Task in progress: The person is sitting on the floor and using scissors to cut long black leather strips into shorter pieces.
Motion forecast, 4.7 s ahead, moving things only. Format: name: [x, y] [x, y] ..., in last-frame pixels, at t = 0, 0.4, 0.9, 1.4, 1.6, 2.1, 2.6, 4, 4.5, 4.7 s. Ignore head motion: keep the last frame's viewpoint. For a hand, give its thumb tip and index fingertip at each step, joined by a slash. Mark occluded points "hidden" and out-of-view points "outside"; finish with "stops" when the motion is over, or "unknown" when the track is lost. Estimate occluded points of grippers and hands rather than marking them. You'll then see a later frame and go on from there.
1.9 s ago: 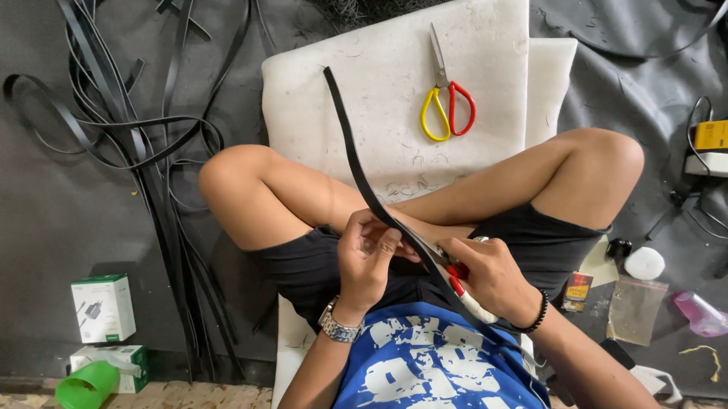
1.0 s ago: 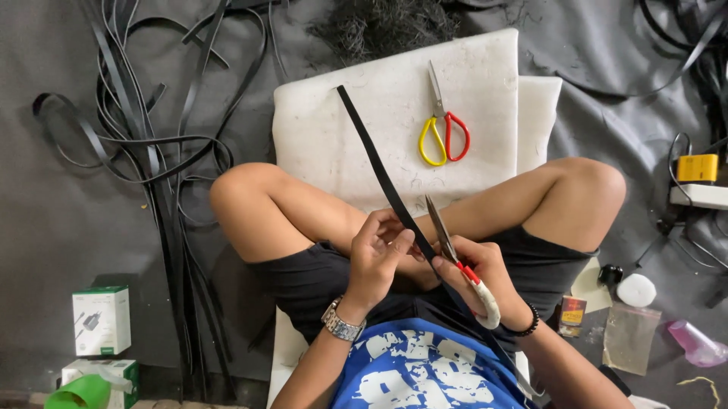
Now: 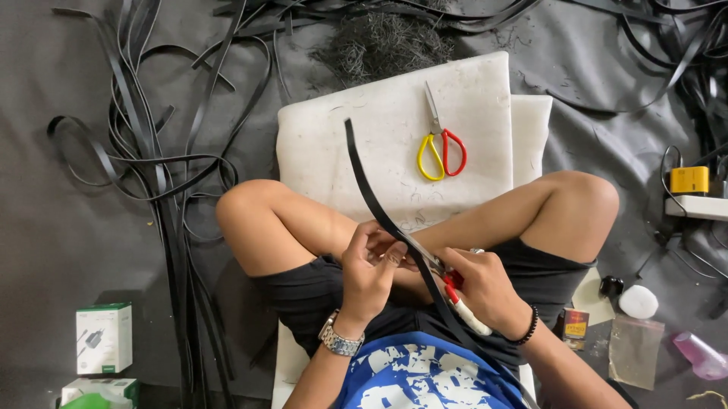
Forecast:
black leather strip: [423, 267] [422, 265] [429, 274] [431, 276] [425, 272] [424, 270] [424, 269] [427, 274] [430, 277] [432, 280]
red and white handled scissors: [444, 282] [443, 281] [458, 271] [457, 270] [452, 281] stops
left hand: [402, 242]/[394, 229] [406, 247]/[400, 233] [406, 249]/[398, 234] [380, 229]/[376, 213] [383, 233]/[377, 221] [400, 242]/[392, 233] [406, 249]/[399, 234] [388, 236]/[385, 230] [397, 241]/[394, 235] [398, 243]/[393, 236]
right hand: [432, 275]/[442, 274] [432, 273]/[442, 271] [433, 266]/[444, 284] [429, 265]/[444, 268] [430, 277]/[435, 259] [433, 275]/[441, 272] stops

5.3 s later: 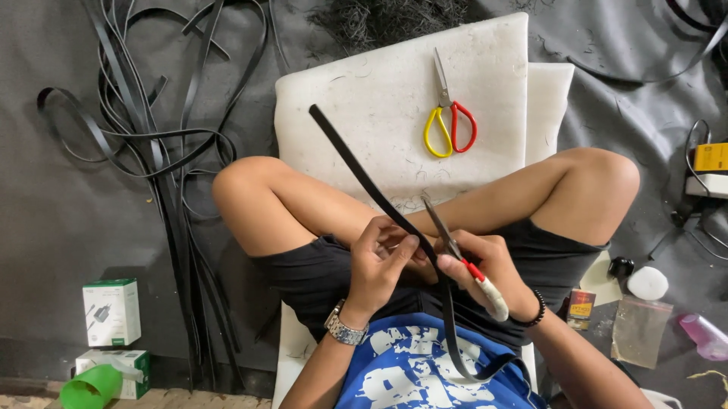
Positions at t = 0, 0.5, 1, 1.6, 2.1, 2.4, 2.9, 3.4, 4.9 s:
black leather strip: [445, 290] [448, 287] [446, 297] [447, 301] [443, 307] [447, 310] [443, 315] [437, 317] [434, 329]
red and white handled scissors: [465, 264] [476, 263] [456, 266] [453, 268] [465, 261] [460, 268] [453, 260] [449, 262] [457, 250]
left hand: [414, 238]/[411, 225] [382, 214]/[380, 204] [401, 224]/[395, 216] [402, 229]/[398, 220] [413, 236]/[411, 230] [408, 228]/[405, 217] [398, 216]/[395, 206] [396, 219]/[393, 211] [372, 217]/[367, 206]
right hand: [440, 256]/[442, 262] [447, 257]/[455, 264] [442, 264]/[443, 250] [440, 264]/[451, 258] [440, 257]/[447, 252] [436, 265]/[442, 267] [435, 254]/[444, 241] [434, 258]/[447, 255] [430, 243]/[442, 243]

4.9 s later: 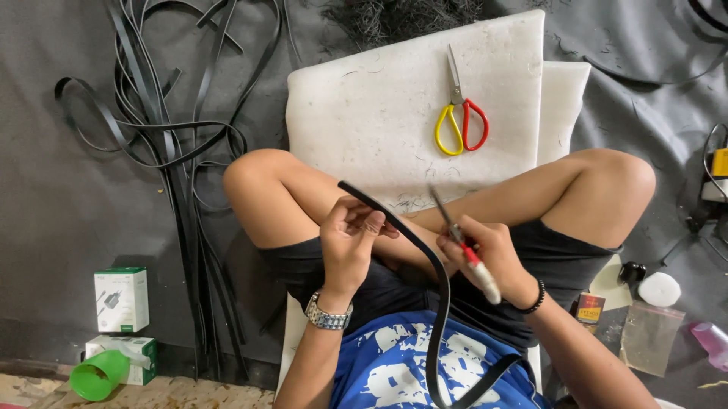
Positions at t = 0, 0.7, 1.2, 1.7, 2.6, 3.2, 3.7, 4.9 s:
black leather strip: [439, 327] [434, 333] [433, 337] [434, 345] [429, 355] [425, 360] [422, 366] [426, 389]
red and white handled scissors: [465, 249] [449, 262] [451, 260] [455, 254] [450, 259] [452, 261] [453, 258] [485, 232]
left hand: [380, 212]/[376, 202] [390, 217]/[375, 200] [400, 223]/[388, 206] [415, 233]/[404, 216] [399, 217]/[398, 214] [401, 219]/[402, 220] [406, 223]/[406, 221] [392, 208]/[389, 184]
right hand: [437, 241]/[450, 241] [439, 257]/[451, 257] [435, 255]/[457, 256] [437, 249]/[460, 254] [435, 256]/[443, 244] [438, 254]/[451, 253] [438, 250]/[452, 252] [460, 228]/[463, 233]

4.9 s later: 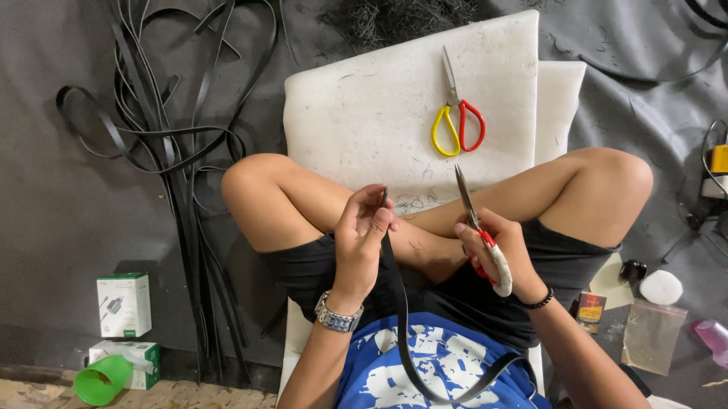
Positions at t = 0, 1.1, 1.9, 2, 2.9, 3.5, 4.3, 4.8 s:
black leather strip: [423, 389] [522, 295] [427, 263] [436, 266] [389, 268] [430, 277] [389, 81] [383, 27]
red and white handled scissors: [482, 233] [459, 152] stops
left hand: [388, 209]/[384, 185] [388, 208]/[376, 197] [250, 159]/[231, 155] [251, 156]/[234, 154] [276, 125]/[257, 116] [360, 201]/[349, 185] [372, 268]/[387, 243] [368, 266]/[381, 245]
right hand: [457, 228]/[459, 233] [525, 241]/[519, 227] [345, 186]/[347, 180] [376, 184]/[380, 179] [456, 226]/[473, 215] [443, 183]/[405, 205] outside unknown

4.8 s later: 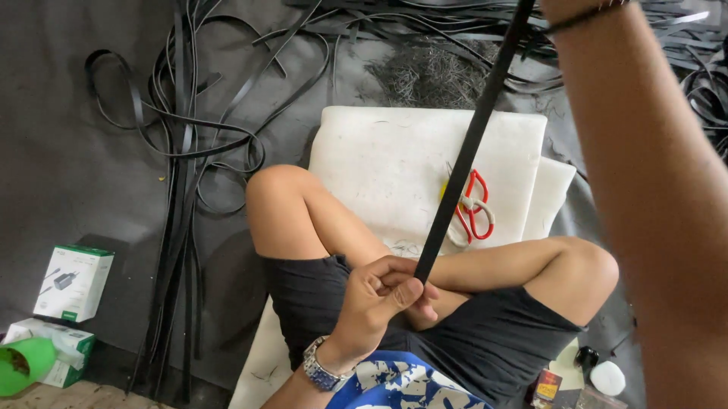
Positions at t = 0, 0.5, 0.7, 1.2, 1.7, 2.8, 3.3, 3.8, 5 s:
black leather strip: [489, 97] [420, 101] [387, 104] [493, 146] [507, 168] [516, 112] [457, 79] [408, 116] [390, 167]
red and white handled scissors: [469, 211] [469, 211] [469, 211] [469, 211] [469, 211] [469, 211] [469, 211] [469, 211] [470, 314]
left hand: [418, 286]/[424, 271] [421, 274]/[423, 258] [417, 265]/[420, 256] [411, 284]/[421, 272] [418, 388]/[424, 381] [421, 314]/[431, 307] [416, 253]/[426, 245] [410, 259]/[415, 247] [429, 279]/[413, 244]

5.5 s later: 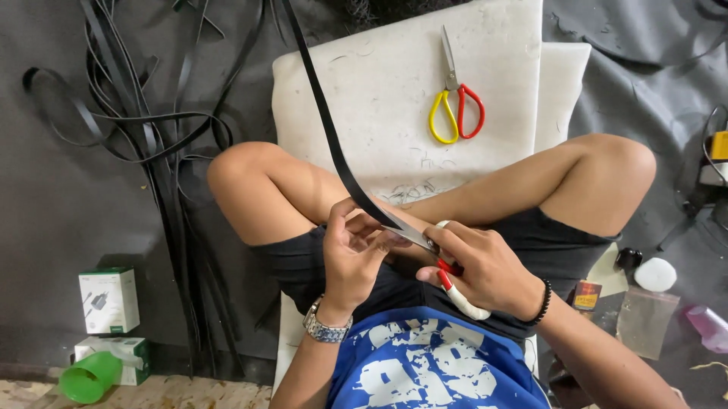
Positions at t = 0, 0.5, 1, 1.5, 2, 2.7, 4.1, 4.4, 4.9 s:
black leather strip: [329, 125] [331, 127] [342, 128] [343, 127] [324, 125] [337, 127] [341, 129] [346, 124] [336, 111]
red and white handled scissors: [441, 262] [445, 262] [451, 250] [453, 257] [451, 274] [450, 269] [457, 267] [460, 252] [468, 257]
left hand: [396, 234]/[369, 200] [397, 235]/[370, 205] [416, 244]/[395, 216] [385, 217]/[379, 199] [379, 218]/[367, 205] [397, 221]/[385, 206] [402, 236]/[391, 220] [407, 230]/[397, 209] [385, 199]/[378, 180]
right hand: [420, 269]/[421, 235] [423, 270]/[427, 240] [426, 247]/[427, 240] [428, 256]/[428, 244] [441, 274]/[433, 256] [435, 268]/[433, 246] [444, 271]/[446, 267] [434, 254]/[440, 261] [448, 257]/[450, 249]

